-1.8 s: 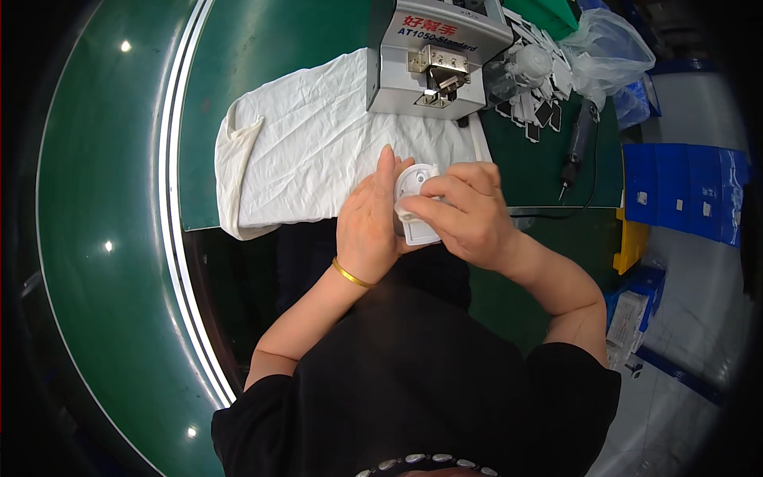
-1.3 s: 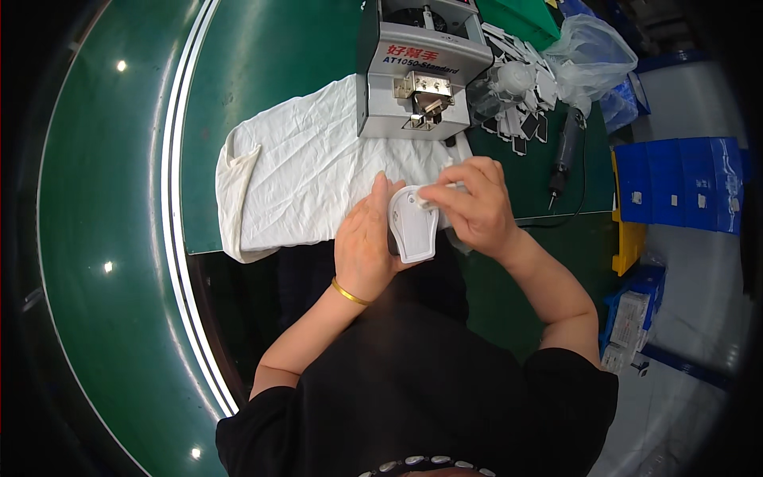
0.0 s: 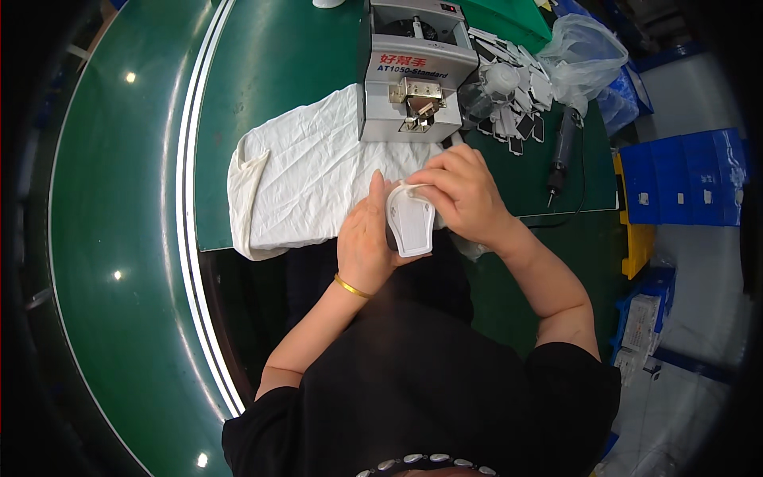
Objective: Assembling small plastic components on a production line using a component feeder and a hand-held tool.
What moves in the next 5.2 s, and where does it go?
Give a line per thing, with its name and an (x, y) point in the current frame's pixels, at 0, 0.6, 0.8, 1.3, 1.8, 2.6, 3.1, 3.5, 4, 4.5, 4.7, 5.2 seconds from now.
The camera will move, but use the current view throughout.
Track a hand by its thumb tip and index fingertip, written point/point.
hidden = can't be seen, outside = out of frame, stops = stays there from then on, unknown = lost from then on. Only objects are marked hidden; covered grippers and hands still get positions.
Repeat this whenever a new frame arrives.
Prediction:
white toy toilet: (410, 221) (412, 226) (397, 226) (381, 225) (340, 242) (364, 231) (156, 151) (148, 171) (133, 128) stops
white toy toilet: (328, 2) (328, 2) (328, 2) (328, 2) (328, 2) (328, 2) (328, 2) (328, 2) (328, 2) outside outside (191, 152)
small white wiping rag: (412, 190) (489, 147) stops
left hand: (422, 247)/(375, 171) (423, 249)/(372, 168) (420, 249)/(351, 163) (360, 230)/(301, 165) (325, 208)/(311, 166) (342, 231)/(343, 192) (184, 165)/(172, 161) (173, 178)/(146, 190) (304, 49)/(281, 11) (325, 1)/outside (279, 9)/(303, 8) (253, 100)/(311, 86)
right hand: (425, 192)/(416, 184) (496, 146)/(499, 129) (476, 177)/(480, 157) (398, 257)/(403, 208) (395, 256)/(382, 230) (397, 234)/(392, 197) (378, 202)/(379, 173) (374, 202)/(376, 189) (381, 206)/(379, 194) (377, 216)/(376, 207) (378, 212)/(378, 203) (378, 200)/(379, 191)

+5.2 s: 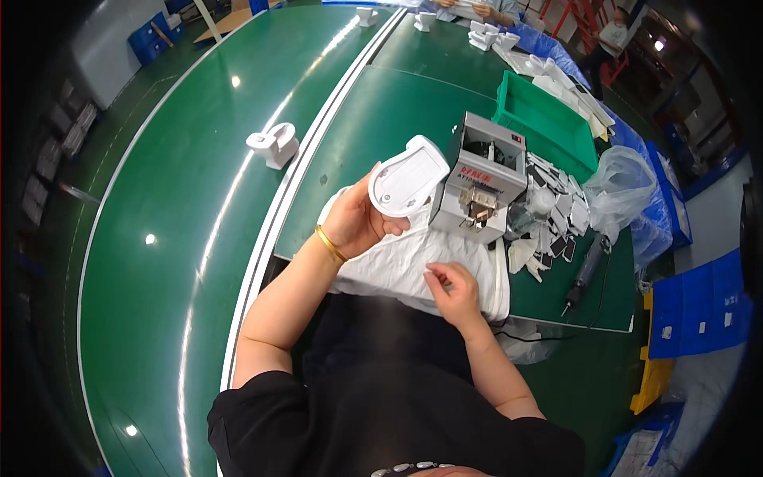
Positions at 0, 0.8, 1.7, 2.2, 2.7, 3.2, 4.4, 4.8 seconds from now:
white toy toilet: (273, 144) (273, 144) (273, 144) (273, 144) (325, 80) (336, 98) (303, 76) (303, 76)
white toy toilet: (407, 178) (414, 267) (256, 181) (254, 159) (254, 159) (254, 159) (254, 159) (254, 137)
left hand: (372, 165)/(413, 172) (386, 252)/(421, 253) (289, 195)/(275, 166) (279, 134)/(255, 103) (306, 83)/(309, 84) (303, 86)/(339, 90) (302, 118)/(284, 101) (253, 138)/(264, 138)
right hand: (428, 275)/(431, 268) (474, 253)/(446, 244) (437, 255)/(451, 230) (436, 259)/(442, 243) (436, 260)/(444, 244) (436, 258)/(443, 242) (438, 260)/(440, 254) (436, 257)/(437, 252)

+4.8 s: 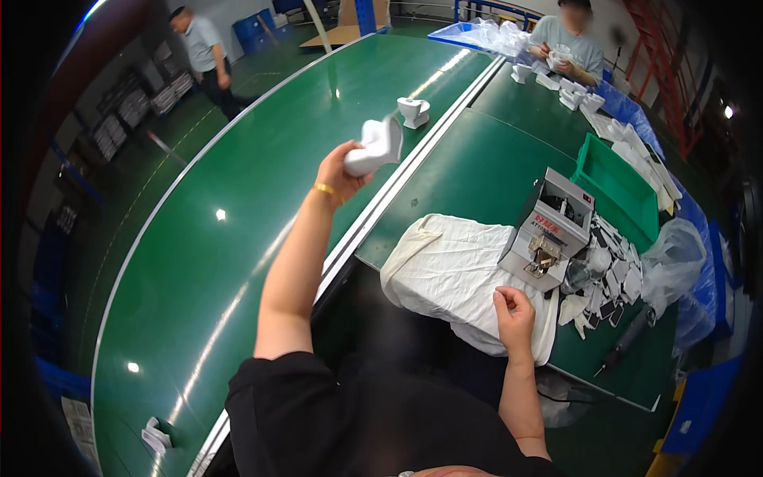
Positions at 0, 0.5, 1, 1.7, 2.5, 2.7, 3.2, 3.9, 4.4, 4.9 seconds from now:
white toy toilet: (376, 145) (388, 230) (352, 176) (366, 164) stops
white toy toilet: (156, 436) (156, 436) (156, 436) (156, 436) (156, 436) (156, 436) (156, 436) (168, 350) (474, 265) (493, 357)
left hand: (361, 148)/(369, 151) (359, 207)/(397, 202) (356, 177)/(343, 173) (380, 194)/(352, 164) (468, 250)/(459, 228) (471, 249)/(460, 222) (321, 242)/(312, 229) (168, 345)/(150, 343) (446, 265)/(438, 236) (476, 378)/(512, 321)
right hand: (496, 294)/(499, 290) (500, 291)/(501, 289) (501, 291)/(502, 288) (498, 293)/(499, 291) (507, 292)/(507, 289) (510, 290)/(509, 287) (507, 287)/(507, 283) (506, 293)/(507, 286) (471, 319)/(506, 291) (505, 352)/(508, 330)

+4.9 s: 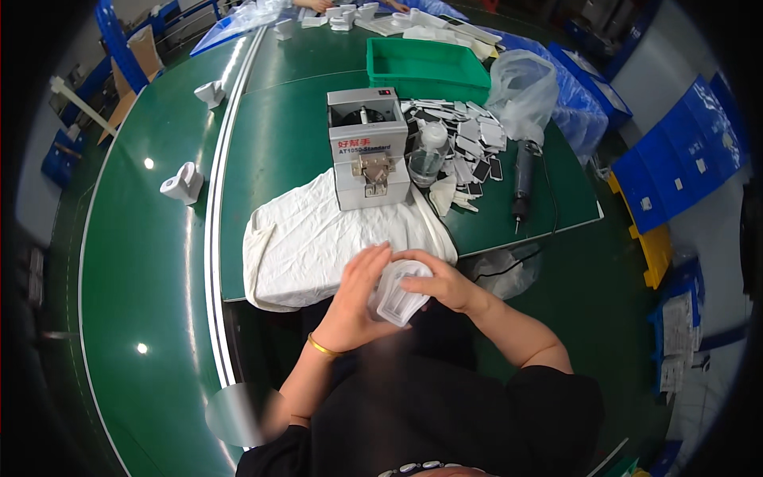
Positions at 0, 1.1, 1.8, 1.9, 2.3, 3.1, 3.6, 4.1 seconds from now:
white toy toilet: (401, 292) (387, 271) (386, 271) (386, 271) (389, 274) (381, 287) (382, 289) (389, 280)
white plastic battery cover: hidden (493, 167) (396, 258) (390, 263) (385, 272) (379, 298) (382, 302) (389, 287)
left hand: (402, 322)/(385, 252) (409, 305)/(358, 235) (407, 301)/(361, 234) (407, 301)/(361, 234) (407, 304)/(365, 235) (379, 307)/(336, 245) (378, 297)/(349, 251) (396, 307)/(390, 257)
right hand: (406, 280)/(396, 257) (493, 181)/(492, 170) (400, 239)/(399, 230) (393, 248)/(392, 238) (386, 258)/(384, 248) (386, 284)/(382, 251) (385, 290)/(383, 253) (398, 264)/(393, 242)

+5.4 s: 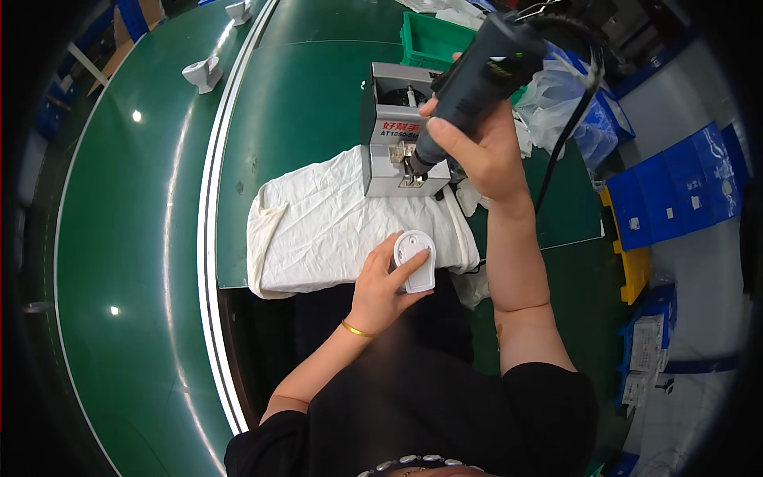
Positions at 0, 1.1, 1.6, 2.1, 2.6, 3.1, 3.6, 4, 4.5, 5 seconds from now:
white toy toilet: (414, 260) hidden (417, 261) (416, 261) (413, 255) (395, 260) (297, 238) (163, 257) (166, 229) (166, 229)
dark electric screwdriver: (479, 83) (518, 193) (506, 188) (498, 180) (547, 170) (525, 183) (526, 189) stops
right hand: (432, 122)/(461, 72) (447, 196)/(476, 156) (441, 195)/(468, 157) (433, 200)/(453, 156) (534, 151)/(541, 150) (517, 174)/(520, 173) (526, 170)/(530, 171) (531, 171)/(539, 171) (535, 173)/(540, 172) (535, 176)/(538, 174)

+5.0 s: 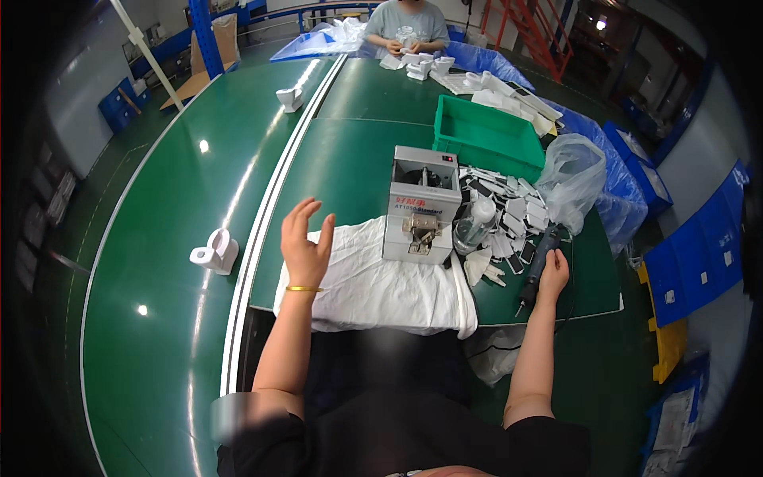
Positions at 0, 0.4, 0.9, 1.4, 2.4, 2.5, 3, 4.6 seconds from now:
left hand: (328, 218)/(316, 205) (338, 221)/(331, 213) (341, 222)/(335, 215) (340, 224)/(335, 219) (329, 218)/(327, 216) stops

